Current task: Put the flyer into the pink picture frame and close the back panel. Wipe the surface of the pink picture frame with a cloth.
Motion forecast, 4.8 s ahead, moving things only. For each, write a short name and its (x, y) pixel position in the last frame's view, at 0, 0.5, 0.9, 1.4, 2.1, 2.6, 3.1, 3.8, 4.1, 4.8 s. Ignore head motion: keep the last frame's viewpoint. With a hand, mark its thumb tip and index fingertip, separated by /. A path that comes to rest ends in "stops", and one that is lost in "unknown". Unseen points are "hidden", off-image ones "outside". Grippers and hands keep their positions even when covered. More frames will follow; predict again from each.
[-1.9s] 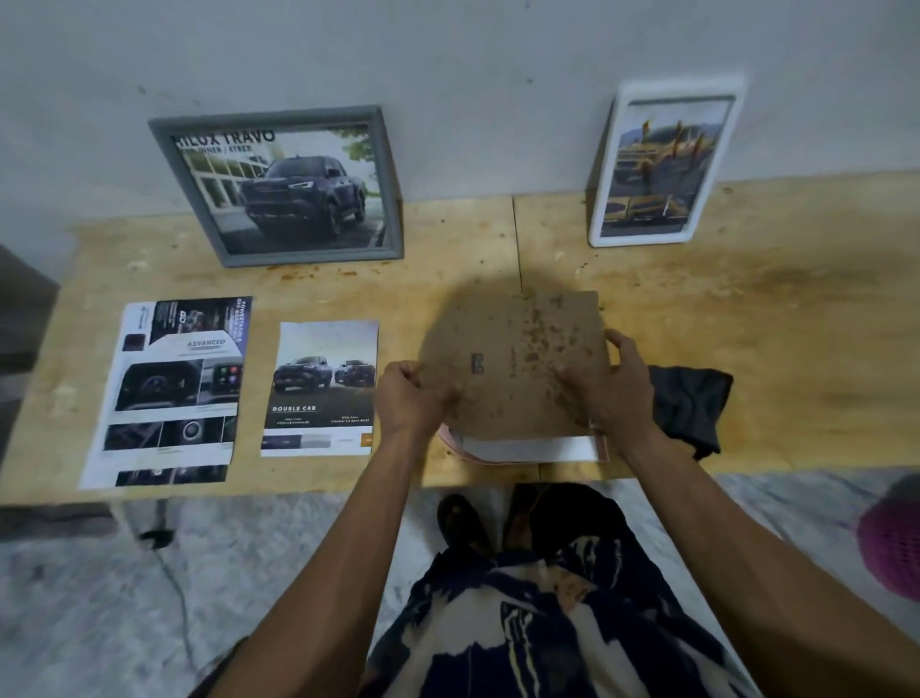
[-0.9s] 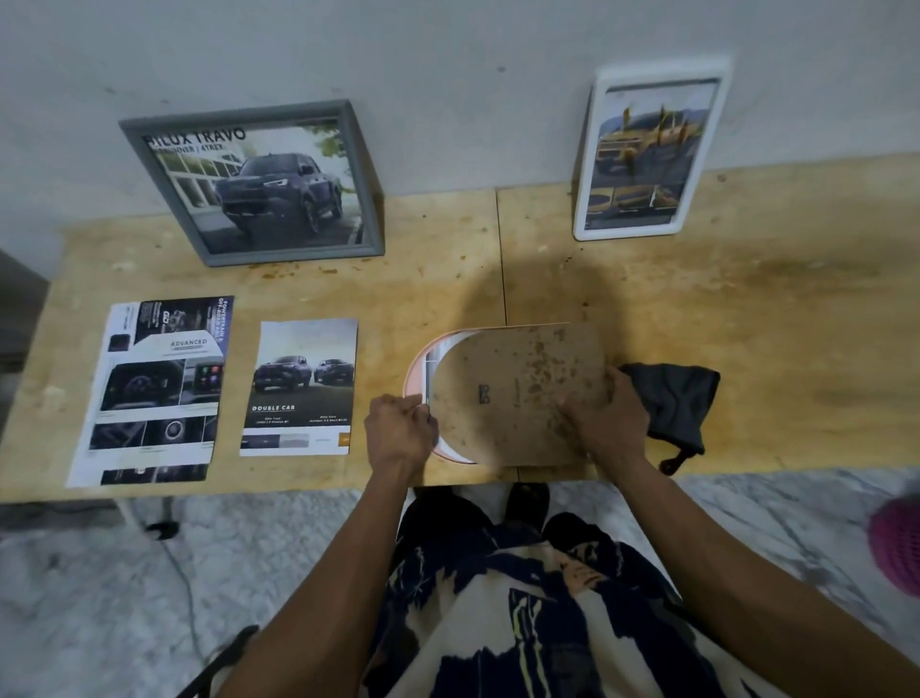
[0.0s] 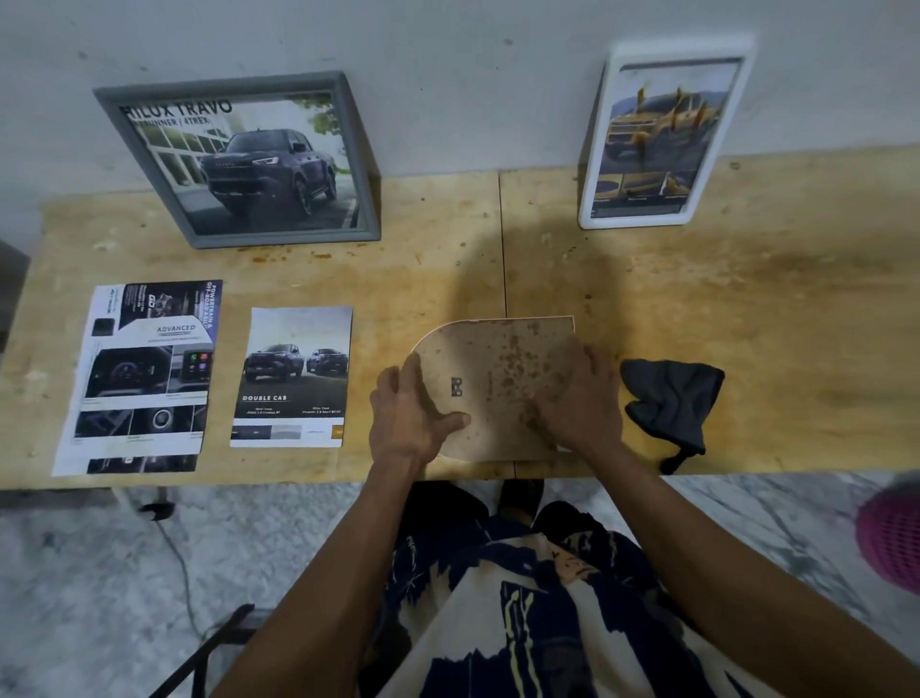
pink arched picture frame: (492, 389) (492, 389) (492, 389) (492, 388) (498, 381) (525, 299) (519, 365) (516, 375) stops
black cloth: (673, 404) (673, 404) (673, 404) (673, 404) (673, 404) (673, 404) (673, 404) (673, 404) (696, 403) (639, 347)
left hand: (468, 418)/(418, 360) (476, 433)/(430, 358) (459, 443)/(430, 361) (450, 401)/(400, 378) (429, 375)/(407, 383) (424, 316)/(422, 321) (498, 439)/(455, 385) (500, 453)/(456, 407) (488, 432)/(449, 391) (467, 395)/(447, 385)
right hand: (539, 388)/(572, 342) (528, 414)/(545, 349) (529, 434)/(537, 373) (521, 430)/(536, 373) (518, 443)/(518, 398) (609, 287)/(607, 272) (579, 363)/(593, 345) (576, 398)/(578, 396) (625, 383)/(635, 355) (634, 342)/(647, 358)

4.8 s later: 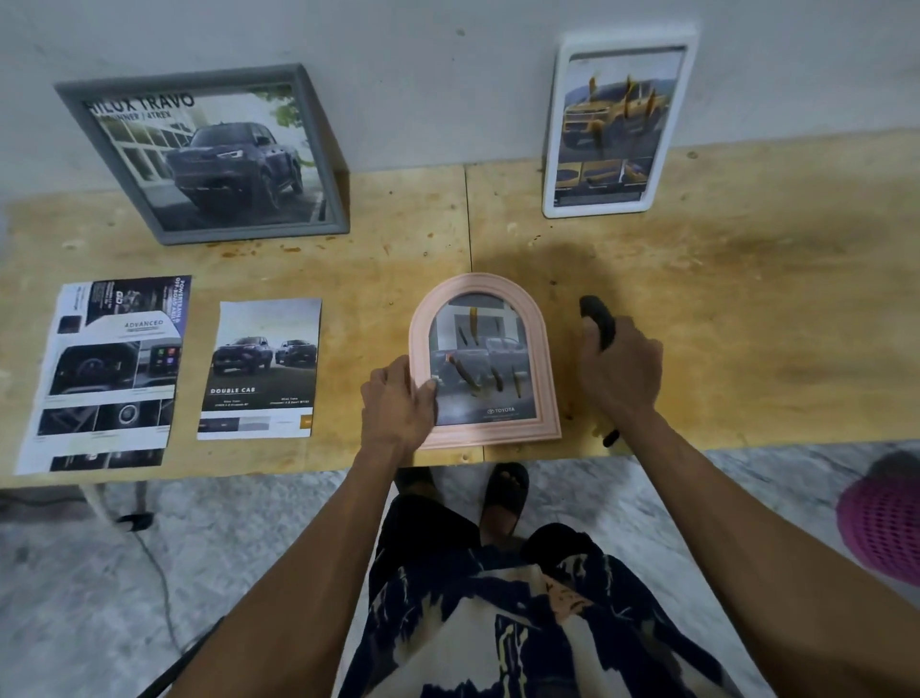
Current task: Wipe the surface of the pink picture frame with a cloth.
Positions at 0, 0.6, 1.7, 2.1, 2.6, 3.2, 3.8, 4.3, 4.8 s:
black cloth: (601, 328) (494, 321) (437, 375) (458, 401) (464, 310) (482, 400) (483, 334) (484, 387) (447, 400)
left hand: (434, 380)/(415, 372) (415, 356)/(404, 328) stops
right hand: (594, 321)/(609, 339) (500, 332)/(514, 311) (448, 388)/(446, 378) (465, 420)/(463, 412) (474, 324)/(469, 301) (493, 400)/(476, 390) (511, 355)/(495, 334) (511, 409)/(499, 393) (464, 397)/(446, 386)

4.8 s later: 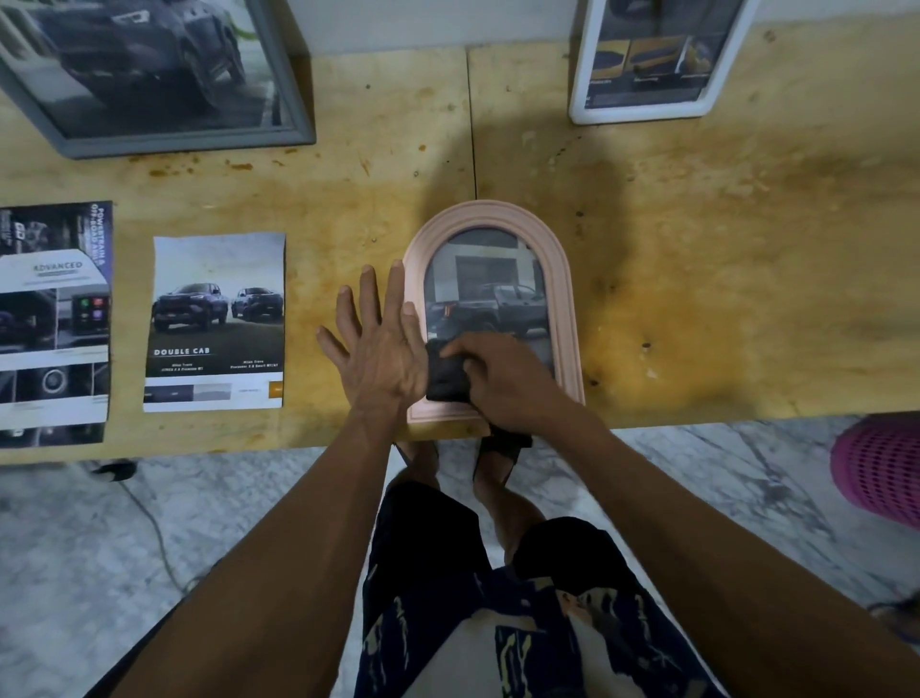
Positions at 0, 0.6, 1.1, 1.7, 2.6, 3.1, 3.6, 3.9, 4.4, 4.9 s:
pink arched picture frame: (490, 312) (487, 311) (490, 311) (490, 311) (488, 315) (490, 317) (489, 316) (489, 315) (475, 309) (418, 194)
black cloth: (450, 374) (476, 255) (456, 307) (442, 347) (535, 372) (638, 321) (634, 366) stops
left hand: (406, 304)/(393, 266) (404, 304)/(394, 264) (405, 305)/(394, 264) (405, 304)/(396, 264) (407, 304)/(395, 266) (414, 312)/(384, 275) (418, 331)/(402, 319) (423, 332)/(420, 336) (401, 318)/(378, 314) (306, 244)/(286, 214)
right hand: (469, 362)/(446, 348) (481, 256)/(481, 240) (468, 339)/(462, 308) (443, 380)/(442, 356) (552, 373)/(553, 375) (634, 340)/(655, 313) (597, 334)/(615, 309) (559, 343)/(568, 340) (556, 322)/(572, 298) (523, 247)/(554, 189)

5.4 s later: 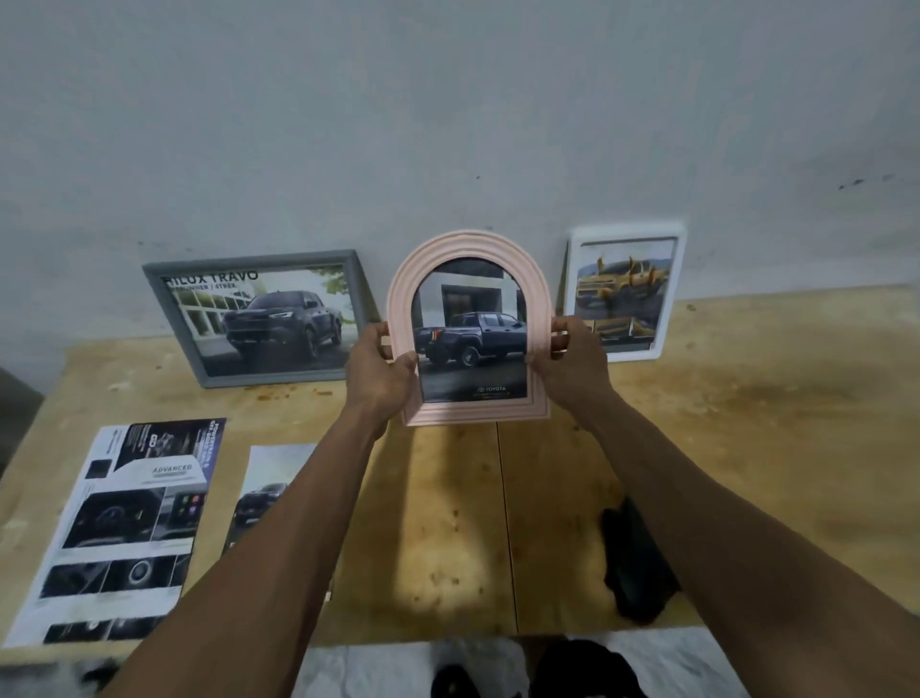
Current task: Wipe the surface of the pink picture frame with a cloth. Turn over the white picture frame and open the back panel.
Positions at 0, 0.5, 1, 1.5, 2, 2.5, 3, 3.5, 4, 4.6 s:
pink arched picture frame: (470, 328) (466, 293) stops
white picture frame: (622, 292) (622, 292) (622, 292) (622, 292) (622, 292) (622, 292) (622, 290) (633, 334) (475, 488) (441, 555)
flyer with yellow truck and safety page: (622, 294) (622, 294) (622, 294) (622, 294) (622, 294) (622, 294) (620, 292) (631, 334) (474, 486) hidden
left hand: (411, 351)/(393, 328) (417, 318)/(406, 301) (416, 320)/(404, 303) (419, 333)/(387, 306) (502, 426)/(482, 393) (593, 366)/(588, 352) (571, 304)/(573, 311) (569, 340)/(577, 361) (406, 513)/(428, 509) (320, 488)/(350, 523)
right hand: (527, 350)/(546, 325) (521, 310)/(530, 295) (518, 314)/(529, 298) (520, 326)/(534, 298) (622, 422)/(617, 408) (724, 360)/(708, 351) (673, 294)/(664, 296) (686, 320)/(674, 329) (573, 505)/(553, 503) (539, 585)/(526, 559)

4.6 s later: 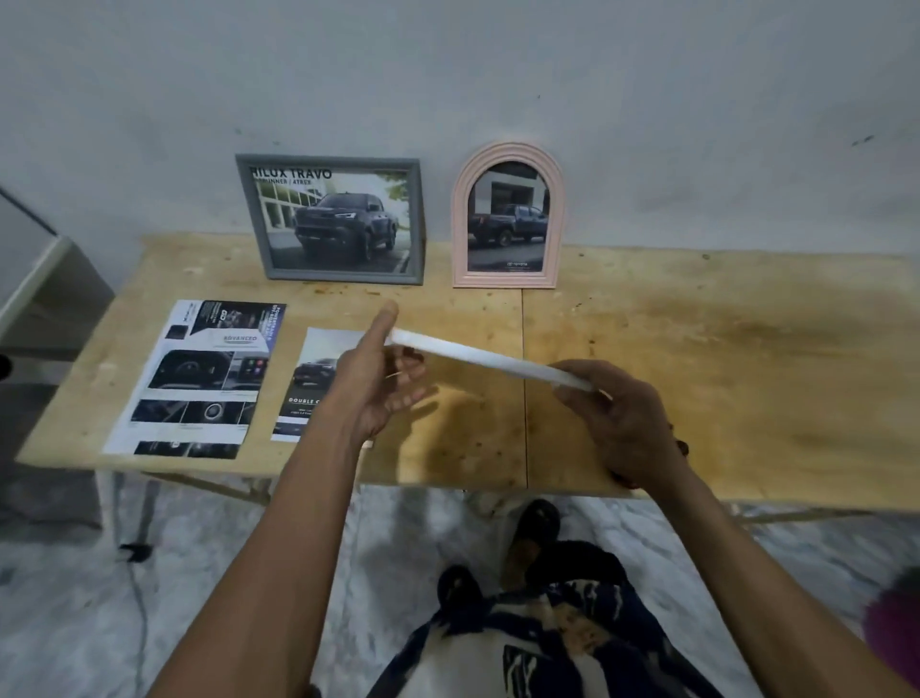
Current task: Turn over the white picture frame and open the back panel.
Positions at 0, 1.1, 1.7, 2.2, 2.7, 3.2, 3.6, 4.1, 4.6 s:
white picture frame: (492, 360) (503, 406) stops
rectangular brown back panel with stand: hidden (506, 400) (504, 401) (502, 398) (502, 398) (502, 399) (496, 399) (473, 403) (458, 382)
left hand: (398, 310)/(414, 349) (472, 404)/(442, 369) (458, 369)/(436, 358) (453, 369)/(442, 357) (458, 365)/(447, 367) (465, 409)/(442, 423) (453, 413)/(429, 417) (434, 419)/(415, 423) (409, 411)/(407, 408)
right hand: (565, 391)/(557, 368) (539, 436)/(559, 405) (528, 441)/(560, 393) (526, 441)/(558, 392) (528, 440)/(558, 392) (526, 439)/(558, 391) (536, 431)/(559, 393) (549, 430)/(555, 401) (547, 393)/(561, 383)

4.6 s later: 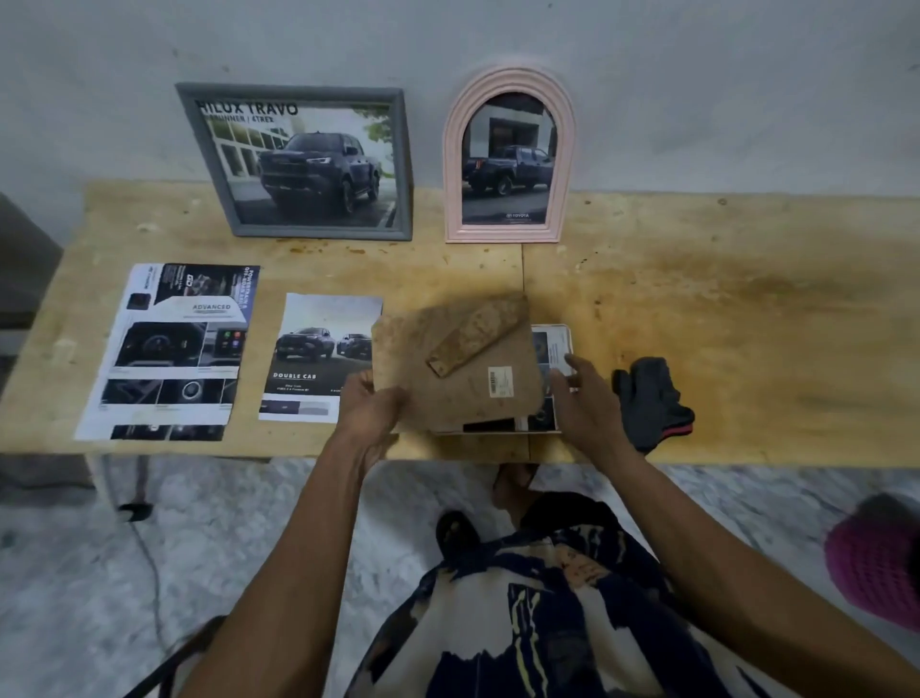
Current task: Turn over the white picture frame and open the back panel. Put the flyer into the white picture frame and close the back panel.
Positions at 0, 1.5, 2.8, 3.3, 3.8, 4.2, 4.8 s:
rectangular brown back panel with stand: (459, 361) (637, 295) stops
flyer with yellow truck and safety page: (546, 367) (546, 367) (503, 374) (501, 373) (502, 373) (496, 373) (498, 348)
left hand: (405, 390)/(404, 389) (592, 310)/(575, 295) (447, 352)/(438, 325) (446, 339)/(442, 329) (444, 339)/(442, 336) (454, 364)/(457, 366) (455, 325)/(441, 315)
right hand: (553, 368)/(567, 354) (702, 316)/(698, 312) (540, 405)/(541, 363) (539, 405)/(533, 378) (542, 399)/(538, 371) (534, 399)/(541, 369) (551, 309)/(547, 322)

